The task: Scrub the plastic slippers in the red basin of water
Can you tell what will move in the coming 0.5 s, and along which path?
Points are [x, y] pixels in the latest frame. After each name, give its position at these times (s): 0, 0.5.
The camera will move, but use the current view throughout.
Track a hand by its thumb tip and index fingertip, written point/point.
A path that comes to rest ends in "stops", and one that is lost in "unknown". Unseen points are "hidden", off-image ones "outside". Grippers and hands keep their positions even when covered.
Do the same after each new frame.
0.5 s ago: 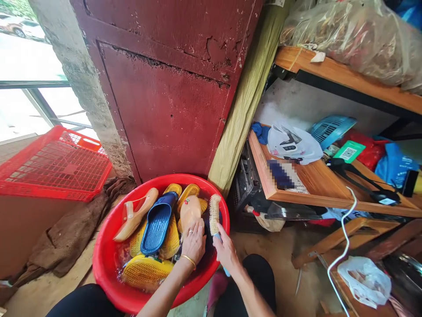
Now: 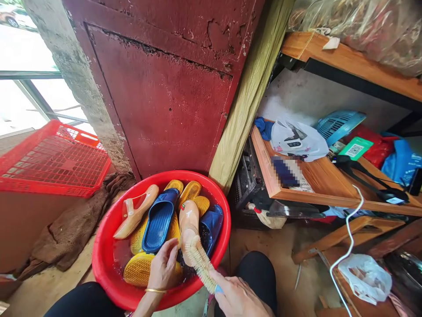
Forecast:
scrub brush with blue handle: [204, 268] [203, 258]
left hand: [180, 248]/[179, 241] [183, 231]/[192, 237]
right hand: [219, 297]/[207, 279] [209, 276]/[205, 246]

